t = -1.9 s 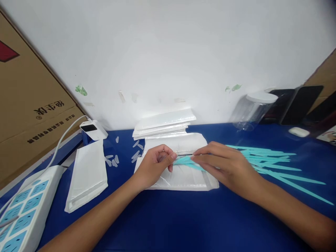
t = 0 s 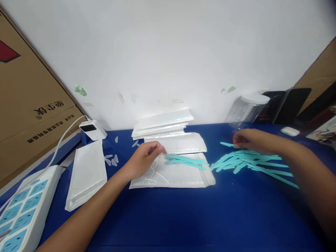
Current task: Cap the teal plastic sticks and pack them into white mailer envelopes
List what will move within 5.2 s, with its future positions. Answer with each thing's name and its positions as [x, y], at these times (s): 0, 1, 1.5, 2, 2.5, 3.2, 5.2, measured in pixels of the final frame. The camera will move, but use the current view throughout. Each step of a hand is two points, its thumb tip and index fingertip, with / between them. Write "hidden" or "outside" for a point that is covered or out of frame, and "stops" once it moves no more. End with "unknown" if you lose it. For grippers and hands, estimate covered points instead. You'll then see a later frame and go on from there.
bunch of capped teal sticks: [186, 162] [186, 162] [186, 162] [186, 162] [183, 160] [183, 157] [212, 165]
teal plastic stick: [236, 146] [198, 156] [193, 158] [185, 158] hidden hidden hidden
left hand: [165, 146]/[165, 155] [177, 158]/[175, 161] [173, 154]/[171, 160] [153, 144]/[158, 144] [179, 173]/[168, 158] [180, 195]/[168, 156] [176, 157]/[174, 163]
right hand: [231, 142]/[236, 145] [196, 159]/[192, 160] [193, 160]/[188, 160] [195, 154]/[189, 154] [180, 171]/[187, 162] [184, 163]/[190, 161] [195, 167]/[213, 179]

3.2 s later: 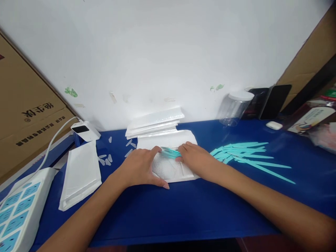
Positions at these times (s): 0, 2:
bunch of capped teal sticks: [173, 153] [195, 159]
left hand: [171, 189]/[161, 154] [167, 154]/[165, 159]
right hand: [176, 159]/[182, 157] [181, 162]/[199, 172]

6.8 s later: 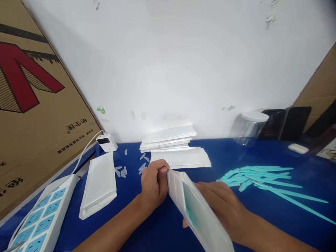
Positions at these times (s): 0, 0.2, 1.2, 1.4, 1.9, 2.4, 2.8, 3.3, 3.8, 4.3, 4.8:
white bubble mailer envelope: [197, 209] [209, 201] [179, 183] stops
teal plastic stick: hidden hidden hidden hidden [233, 171] [211, 159] [205, 163] [203, 174] [199, 181] [197, 190] [199, 182]
left hand: [164, 166]/[169, 169] [167, 162]/[171, 166] [172, 163]/[175, 157] [175, 165]/[175, 168] [176, 167]/[180, 163] [174, 160]/[177, 165] [182, 172]/[185, 167] [187, 179]/[186, 177] [186, 183]/[186, 179] [181, 191]/[185, 182] [192, 187]/[185, 174]
right hand: [186, 219]/[180, 183] [185, 221]/[177, 181] [224, 152]/[226, 156] [231, 172]/[229, 170] [233, 169]/[235, 169] [208, 158]/[210, 159] [204, 166]/[203, 165] [199, 176]/[197, 179] [200, 183]/[194, 185] [205, 188]/[197, 193] [199, 182]/[195, 186]

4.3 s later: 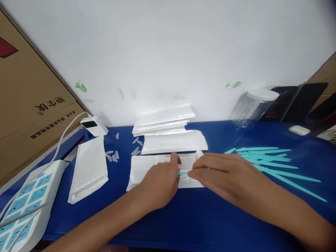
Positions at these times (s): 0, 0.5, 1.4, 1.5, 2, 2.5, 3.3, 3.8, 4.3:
teal plastic stick: [192, 174] [194, 167] [191, 147] [190, 148] hidden hidden hidden hidden hidden
left hand: [175, 175]/[179, 165] [186, 172]/[180, 158] [153, 149]/[157, 141] [153, 149]/[157, 140] [161, 138]/[184, 148] [182, 151]/[194, 159] [192, 164]/[184, 177] [176, 151]/[176, 157] [174, 148]/[173, 159]
right hand: [201, 174]/[191, 179] [195, 167]/[189, 171] [191, 148]/[187, 148] [191, 150]/[186, 148] [169, 183]/[169, 168] [183, 181]/[184, 182] [192, 160]/[187, 163] [219, 151]/[217, 148] [218, 134]/[222, 137]

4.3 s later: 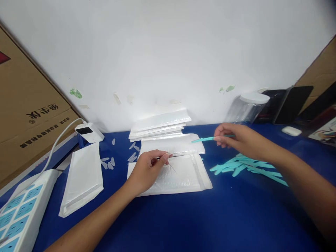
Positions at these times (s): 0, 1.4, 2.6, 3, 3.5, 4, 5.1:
teal plastic stick: [212, 139] [189, 159] stops
teal plastic stick: hidden hidden [198, 159] [193, 171] [187, 180] [187, 185] [187, 166]
left hand: [170, 154]/[170, 165] [156, 156]/[163, 145] [151, 141]/[175, 153] [159, 146]/[187, 161] [166, 152]/[192, 170] [167, 153]/[196, 180] [143, 140]/[168, 143]
right hand: [213, 138]/[218, 140] [197, 148]/[192, 148] [193, 158]/[196, 160] [190, 173]/[184, 177] [185, 183]/[180, 187] [178, 192]/[174, 197] [181, 165]/[181, 166]

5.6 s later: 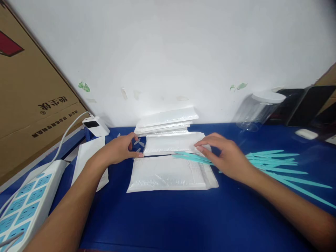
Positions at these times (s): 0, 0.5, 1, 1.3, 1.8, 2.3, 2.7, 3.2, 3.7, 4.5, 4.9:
teal plastic stick: hidden hidden hidden hidden [239, 165] [239, 166] [236, 161] [237, 154] stops
teal plastic stick: hidden hidden hidden hidden hidden hidden hidden hidden [236, 142] [197, 165] [198, 164]
small translucent cap: hidden hidden hidden hidden hidden hidden hidden hidden [137, 134] [175, 157] [175, 157]
left hand: [144, 154]/[139, 143] [150, 153]/[148, 140] [148, 154]/[144, 150] [146, 153]/[147, 142] [145, 149]/[144, 142] [143, 145]/[134, 152] [145, 144]/[136, 152] [143, 142]/[135, 150] [139, 130]/[135, 149] [177, 154]/[167, 169] [181, 159]/[178, 164]
right hand: [199, 148]/[194, 148] [209, 142]/[205, 143] [209, 143]/[204, 144] [209, 145]/[204, 146] [220, 135]/[216, 136] [236, 172]/[234, 165] [229, 164]/[236, 162] [231, 154]/[232, 154] [221, 139]/[221, 140] [181, 167]/[179, 168] [183, 162]/[183, 169]

